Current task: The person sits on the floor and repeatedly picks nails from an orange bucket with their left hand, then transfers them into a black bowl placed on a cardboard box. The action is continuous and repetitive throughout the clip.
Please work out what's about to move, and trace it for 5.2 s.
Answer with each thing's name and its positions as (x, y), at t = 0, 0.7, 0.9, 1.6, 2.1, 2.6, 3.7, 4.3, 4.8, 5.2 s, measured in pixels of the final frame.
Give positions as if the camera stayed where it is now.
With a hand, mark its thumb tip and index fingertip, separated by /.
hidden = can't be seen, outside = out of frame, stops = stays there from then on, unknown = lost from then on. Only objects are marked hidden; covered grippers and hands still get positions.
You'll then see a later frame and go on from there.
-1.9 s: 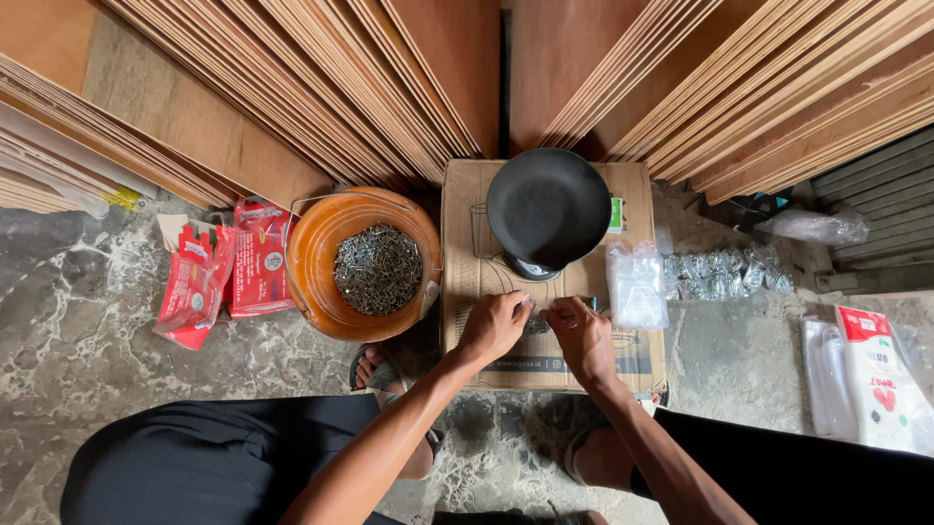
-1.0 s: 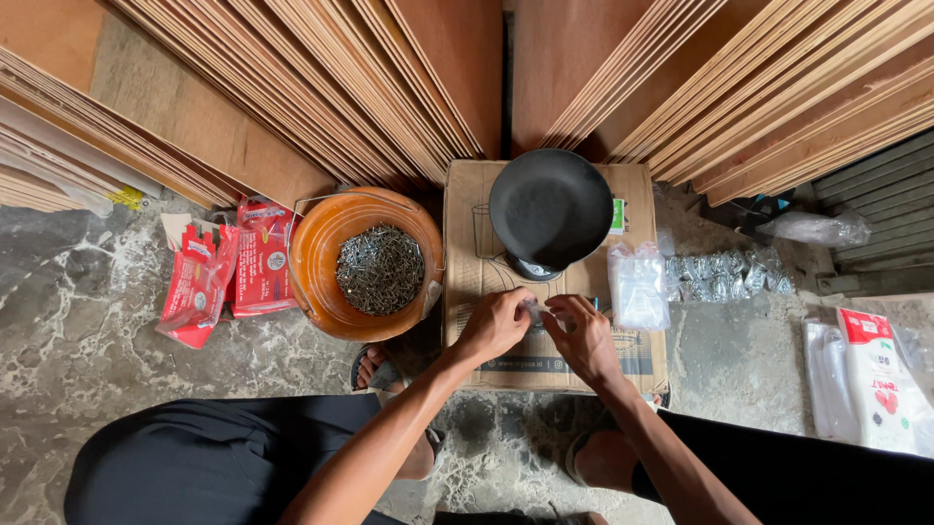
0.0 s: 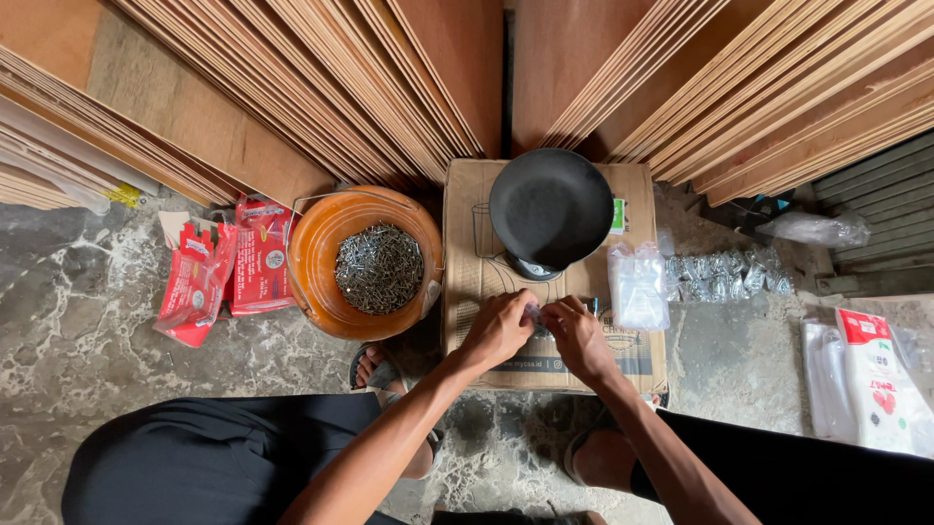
blue and silver stapler: (593, 306) (593, 306) (593, 306) (593, 306) (593, 306) (593, 306) hidden (577, 311) (577, 321) (555, 328)
left hand: (530, 320)/(537, 308) (532, 318)/(538, 311) (538, 333)/(544, 319) (527, 317)/(531, 313) (525, 318)/(532, 319) (524, 320)/(536, 322) (530, 324)/(537, 315) (531, 324)/(531, 324) stops
right hand: (544, 317)/(538, 317) (544, 321)/(540, 320) (546, 320)/(545, 319) (548, 345)/(540, 313) (545, 324)/(542, 317) (541, 324)/(537, 317) (544, 322)/(541, 318) (559, 304)/(570, 296) (565, 324)/(581, 315) (550, 345)/(548, 310)

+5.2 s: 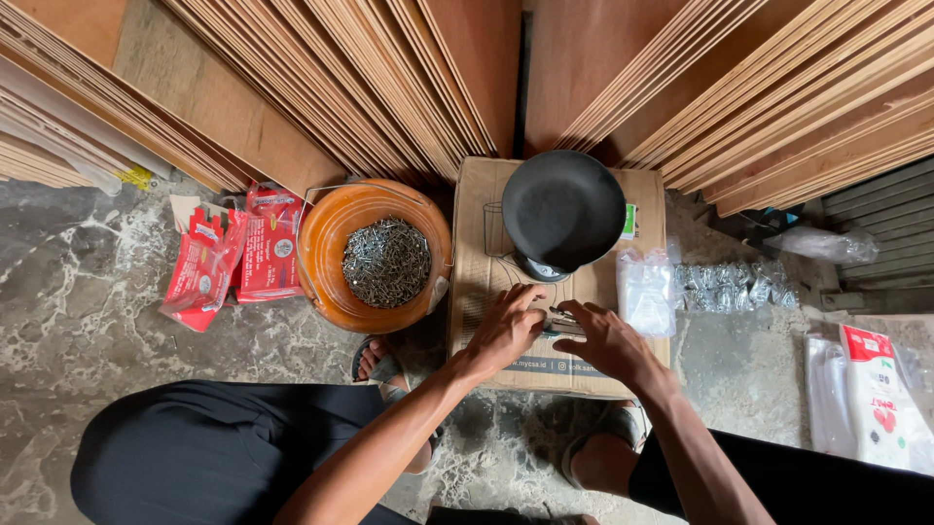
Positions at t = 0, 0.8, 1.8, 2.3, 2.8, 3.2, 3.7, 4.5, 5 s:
small clear plastic bag of nails: (547, 327) (545, 328) (540, 330) (551, 326) (567, 317) (582, 281) (572, 232) (575, 202) (629, 196)
blue and silver stapler: (566, 328) (555, 330) (556, 330) (569, 325) (587, 327) stops
left hand: (539, 326)/(539, 326) (543, 324)/(535, 329) (539, 343)/(537, 320) (543, 326)/(544, 325) (553, 312)/(555, 313) (575, 294)/(567, 270) (561, 255)/(559, 236) (552, 251)/(571, 235) (534, 243)/(553, 226)
right hand: (558, 346)/(558, 311) (552, 347)/(556, 334) (552, 344)/(562, 336) (564, 343)/(570, 303) (549, 334)/(557, 313) (587, 291)/(582, 285) (580, 236)/(585, 223) (573, 208)/(582, 194) (636, 191)/(612, 178)

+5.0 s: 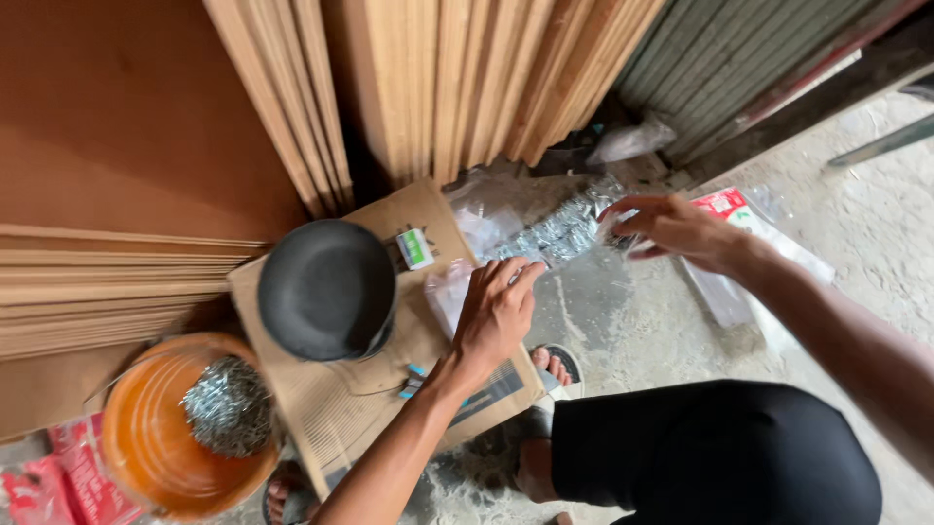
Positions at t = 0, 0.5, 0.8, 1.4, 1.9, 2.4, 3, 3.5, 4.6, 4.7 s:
small clear plastic bag of nails: (620, 233) (489, 278) (465, 284) (472, 266) hidden hidden hidden hidden hidden hidden
left hand: (524, 288)/(543, 269) (481, 309)/(488, 301) (462, 316)/(463, 296) (468, 300)/(464, 271) (427, 311)/(434, 300) (385, 303)/(385, 301) (413, 294)/(392, 288) (410, 291)/(406, 294) (406, 285)/(405, 288) (404, 280)/(409, 285)
right hand: (627, 229)/(601, 213) (494, 291)/(504, 271) (475, 288)/(473, 274) (491, 274)/(485, 253) (463, 296)/(461, 282) (450, 308)/(436, 298) (443, 344)/(427, 332) (438, 342)/(430, 334) (445, 334)/(438, 332) (444, 333)/(438, 333)

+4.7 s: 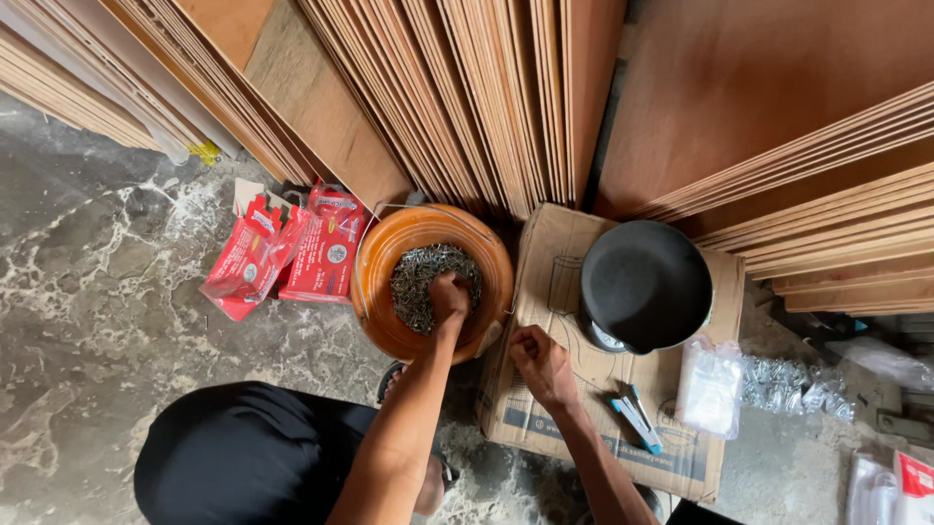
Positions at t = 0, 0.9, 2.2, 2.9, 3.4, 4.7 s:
pinch of silver nails: hidden (544, 310) (608, 316) (637, 308) stops
left hand: (464, 278)/(467, 284) (541, 291)/(547, 288) (468, 299)/(475, 283) (475, 311)/(478, 312) (470, 285)/(459, 289) (459, 293)/(463, 281)
right hand: (518, 348)/(510, 346) (563, 288)/(533, 291) (616, 322)/(604, 295) (534, 356)/(520, 343) (533, 357)/(516, 343) (672, 287)/(661, 291)

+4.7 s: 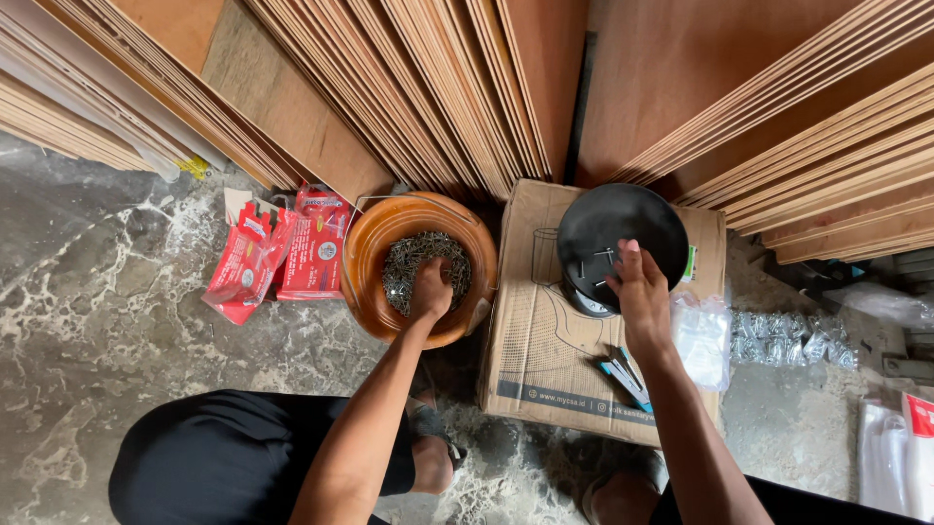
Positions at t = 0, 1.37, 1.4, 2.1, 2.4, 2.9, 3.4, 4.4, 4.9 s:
pinch of silver nails: hidden hidden hidden (539, 263) (584, 261) (610, 263) (595, 262) stops
left hand: (445, 275)/(448, 264) (454, 287)/(456, 282) (455, 285)/(455, 281) (534, 256)/(539, 251) (573, 269)/(582, 262) (443, 286)/(449, 280) (467, 281)/(450, 275) (453, 288)/(451, 285) (446, 275)/(440, 271)
right hand: (633, 239)/(630, 247) (511, 321)/(501, 318) (513, 321)/(502, 318) (542, 273)/(536, 259) (604, 243)/(581, 251) (620, 245)/(614, 247) (547, 282)/(538, 271) (524, 306)/(515, 305) (531, 311)/(518, 311)

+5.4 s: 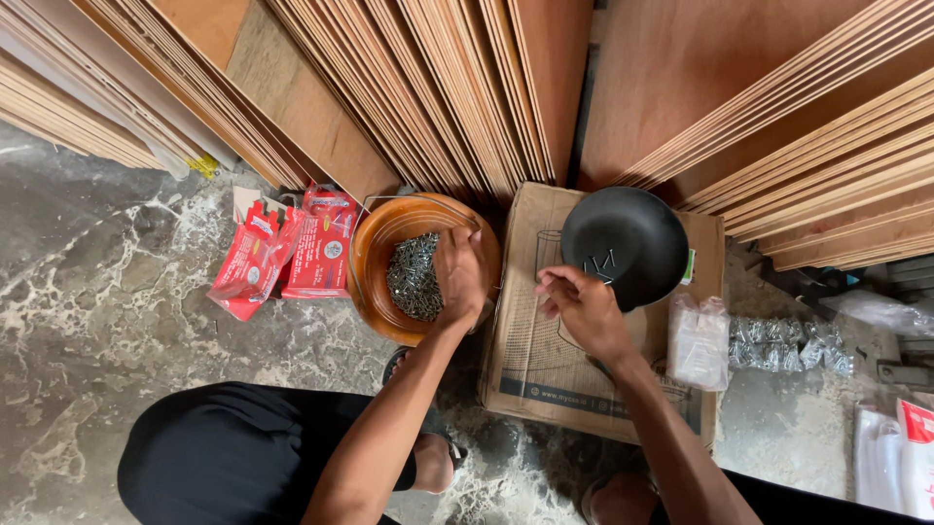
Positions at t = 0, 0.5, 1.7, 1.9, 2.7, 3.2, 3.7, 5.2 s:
pinch of silver nails: (470, 233) (619, 262) (609, 266) (609, 266) (609, 266) hidden hidden hidden
pinch of silver nails: hidden hidden hidden hidden hidden (504, 241) (603, 270) (595, 265)
left hand: (477, 236)/(473, 238) (570, 248)/(569, 234) (468, 294)/(460, 277) (466, 299)/(459, 281) (454, 284)/(455, 269) (504, 240)/(505, 241) (589, 261)/(592, 250) (461, 295)/(462, 289)
right hand: (548, 285)/(539, 274) (631, 234)/(609, 236) (527, 318)/(516, 312) (519, 318)/(510, 314) (524, 321)/(513, 317) (566, 290)/(547, 275) (626, 252)/(603, 258) (523, 322)/(507, 320)

